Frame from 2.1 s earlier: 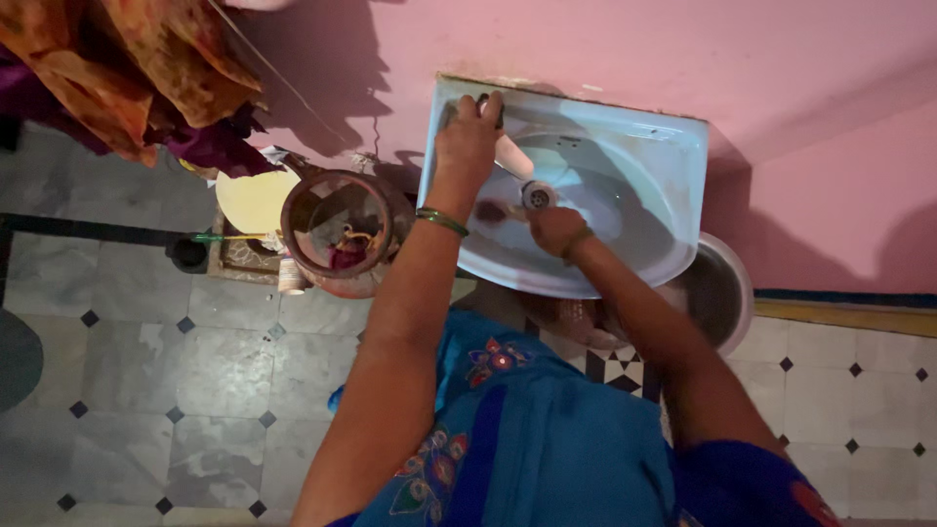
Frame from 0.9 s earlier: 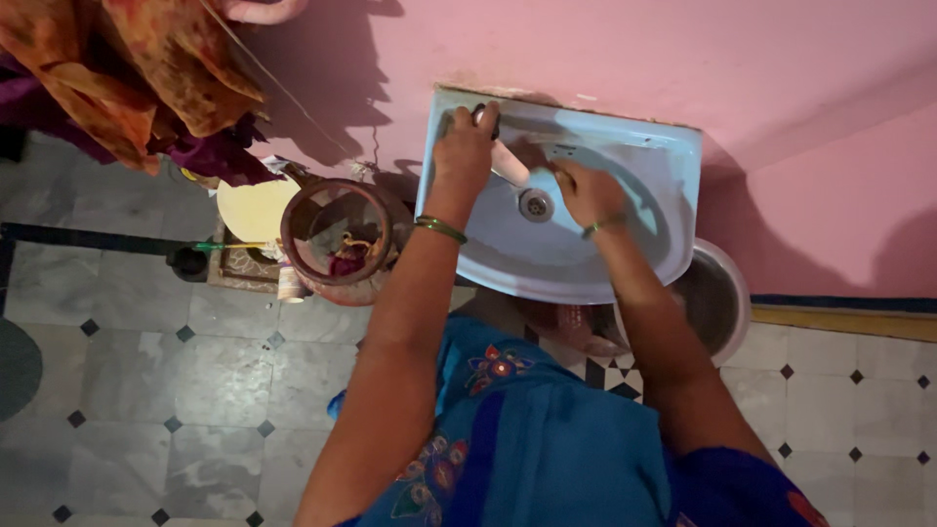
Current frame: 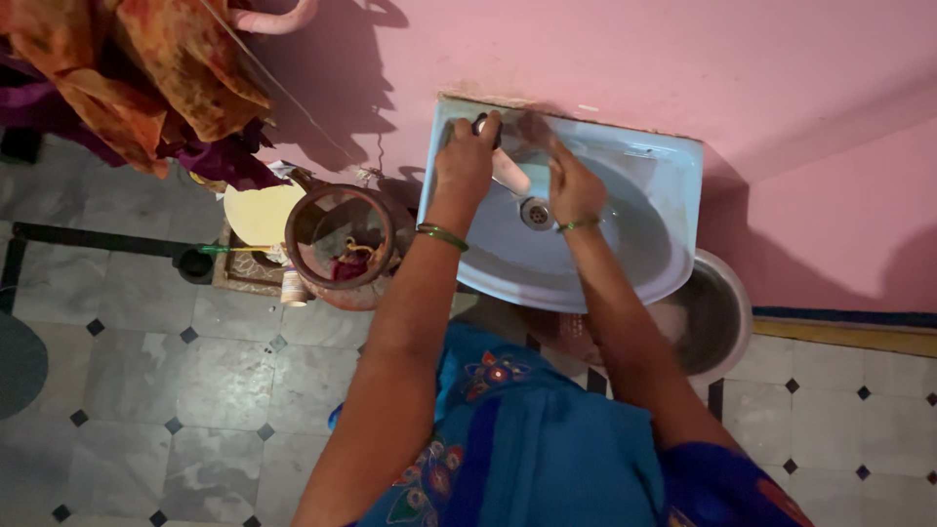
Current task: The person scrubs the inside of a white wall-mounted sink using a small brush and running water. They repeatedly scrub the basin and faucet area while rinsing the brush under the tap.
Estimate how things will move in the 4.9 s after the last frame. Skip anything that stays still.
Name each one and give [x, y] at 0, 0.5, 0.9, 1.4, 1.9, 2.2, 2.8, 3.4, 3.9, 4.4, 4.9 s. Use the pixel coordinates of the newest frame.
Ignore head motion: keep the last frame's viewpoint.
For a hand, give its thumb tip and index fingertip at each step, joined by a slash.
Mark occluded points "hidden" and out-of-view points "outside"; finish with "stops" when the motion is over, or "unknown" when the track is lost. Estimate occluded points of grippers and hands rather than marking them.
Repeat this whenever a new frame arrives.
small scrub brush with orange head and dark handle: [549, 146] [692, 203] [622, 177] [661, 198] [660, 315] [530, 307] [567, 260] [566, 185] [534, 225] [513, 208] [614, 229]
left hand: [481, 157]/[493, 112] [483, 158]/[493, 114] [481, 159]/[493, 114] [482, 163]/[490, 116] [483, 164]/[496, 114] [484, 152]/[501, 114] [493, 146]/[499, 113] stops
right hand: [550, 163]/[550, 140] [690, 218]/[696, 189] [624, 189]/[623, 171] [666, 209]/[659, 190] [651, 329]/[664, 305] [536, 318]/[530, 289] [562, 254]/[560, 255] [590, 199]/[558, 178] [544, 229]/[528, 228] [536, 214]/[519, 199] [585, 232]/[601, 230]

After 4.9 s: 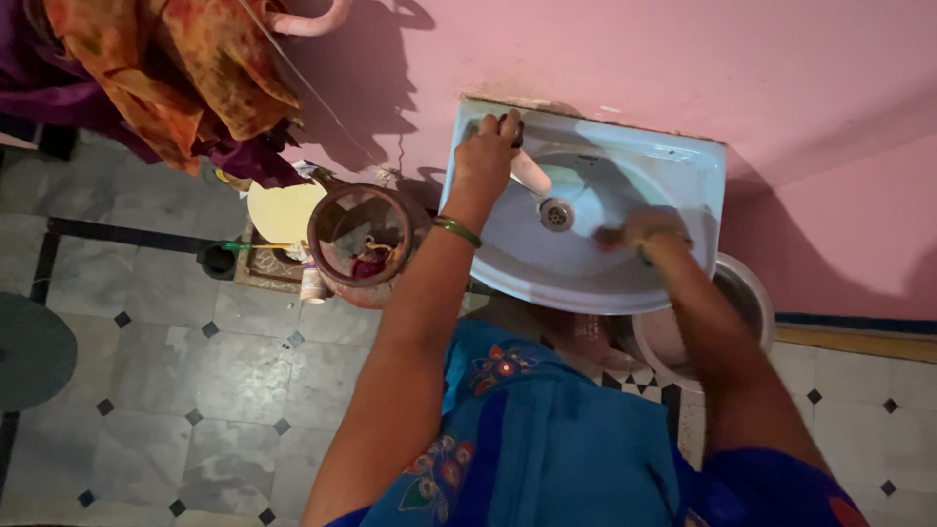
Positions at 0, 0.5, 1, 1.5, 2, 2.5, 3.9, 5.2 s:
small scrub brush with orange head and dark handle: [627, 236] [544, 215] [584, 211] [584, 211] [584, 211] [584, 211] [526, 246] [524, 256]
left hand: [513, 151]/[511, 110] [519, 149]/[501, 112] [493, 156]/[472, 118] [508, 141]/[504, 110] [509, 148]/[504, 112] [508, 143]/[507, 125] [516, 146]/[505, 114] [500, 154]/[514, 121]
right hand: [597, 237]/[614, 236] [548, 216]/[550, 211] [534, 170]/[530, 164] [527, 112]/[511, 96] [541, 175]/[536, 171] [565, 258]/[566, 264] [549, 249]/[537, 242] [547, 259]/[539, 253]

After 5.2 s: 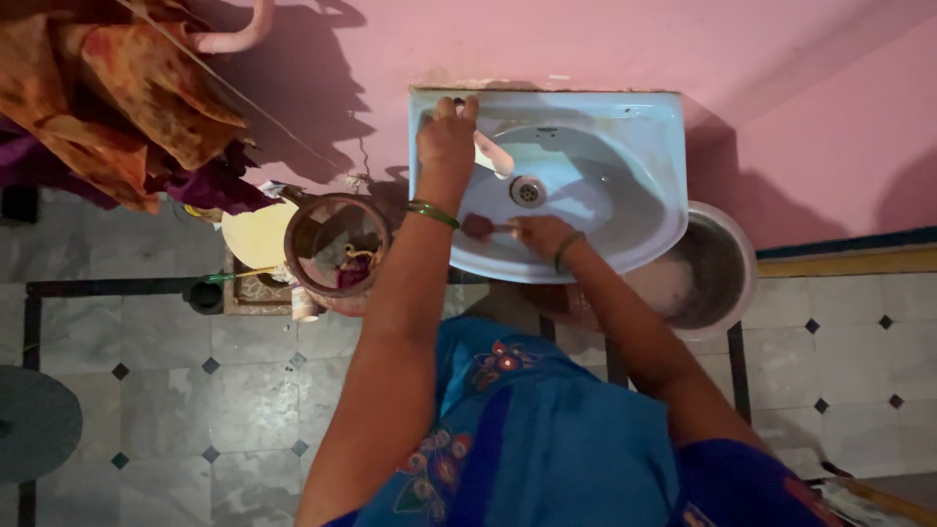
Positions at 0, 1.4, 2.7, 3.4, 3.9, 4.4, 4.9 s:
small scrub brush with orange head and dark handle: [502, 228] [489, 212] [490, 233] [490, 193] [604, 159] [580, 171] [494, 188]
right hand: [527, 229]/[519, 224] [504, 223]/[500, 218] [507, 238]/[499, 225] [514, 199]/[485, 192] [620, 172]/[593, 153] [601, 179]/[589, 176] [519, 194]/[514, 183]

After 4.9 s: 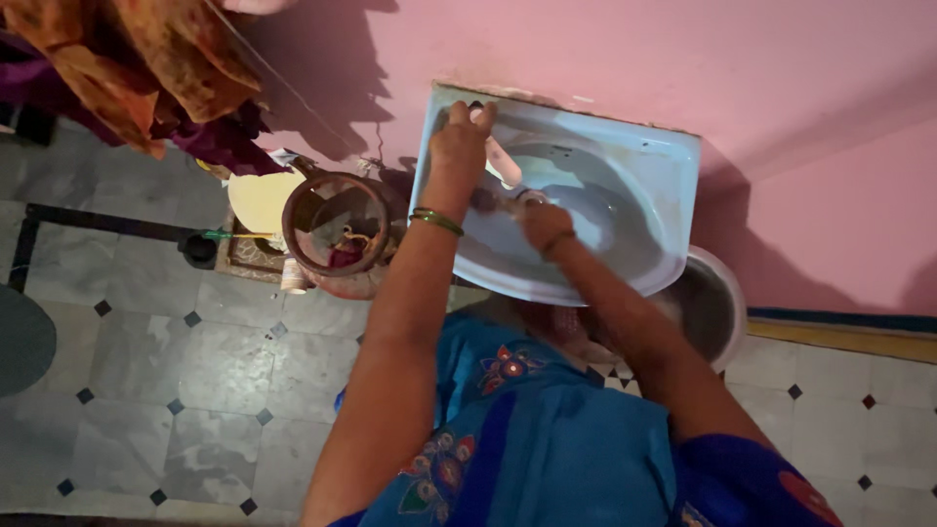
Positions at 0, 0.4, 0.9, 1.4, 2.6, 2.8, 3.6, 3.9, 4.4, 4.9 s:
small scrub brush with orange head and dark handle: [507, 205] [601, 208] [507, 250] [555, 201] [624, 227] [569, 218] [542, 159] [683, 189] [519, 134] [682, 172]
left hand: [473, 142]/[486, 105] [474, 144]/[490, 105] [494, 136]/[490, 102] [491, 137]/[492, 101] [493, 137]/[493, 101] [494, 139]/[494, 101] [494, 134]/[491, 99] [493, 139]/[492, 101] stops
right hand: [529, 213]/[526, 202] [602, 222]/[597, 217] [523, 258]/[509, 250] [560, 203]/[560, 202] [600, 224]/[616, 219] [562, 218]/[563, 217] [551, 179]/[551, 154] [687, 191]/[685, 182] [534, 155]/[533, 126] [678, 187]/[688, 173]

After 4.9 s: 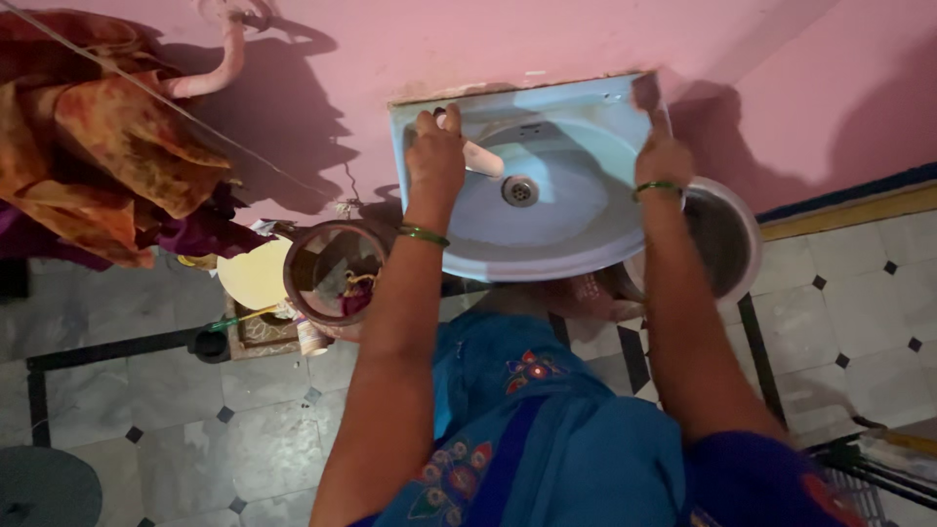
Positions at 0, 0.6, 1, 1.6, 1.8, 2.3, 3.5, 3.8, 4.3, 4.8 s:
small scrub brush with orange head and dark handle: [654, 119] [600, 135] [688, 203] [520, 146] [555, 137] [593, 151] [626, 194] [521, 245] [680, 154] [577, 230]
right hand: [656, 134]/[661, 118] [605, 163]/[602, 133] [688, 220]/[689, 216] [540, 165]/[522, 141] [579, 162]/[556, 130] [613, 165]/[591, 148] [612, 186]/[612, 181] [538, 250]/[521, 242] [687, 167]/[676, 141] [566, 237]/[572, 236]

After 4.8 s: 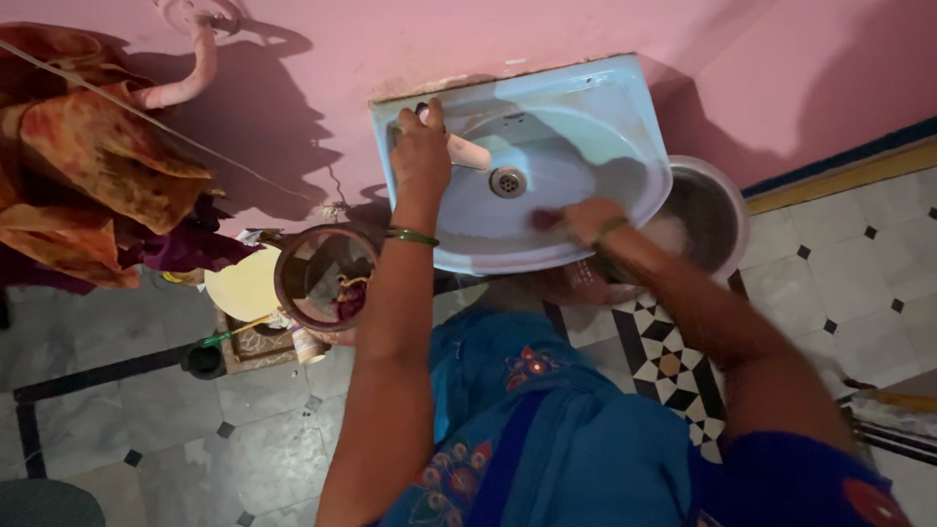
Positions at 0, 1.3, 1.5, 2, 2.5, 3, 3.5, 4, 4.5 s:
small scrub brush with orange head and dark handle: [565, 220] [618, 201] [473, 234] [456, 212] [475, 195] [473, 196] [590, 133] [532, 166] [481, 197]
right hand: [554, 228]/[560, 226] [609, 200]/[611, 200] [493, 237]/[482, 227] [464, 216]/[459, 227] [477, 187]/[476, 186] [490, 210]/[470, 194] [611, 143]/[587, 130] [540, 173]/[541, 169] [490, 199]/[484, 194]

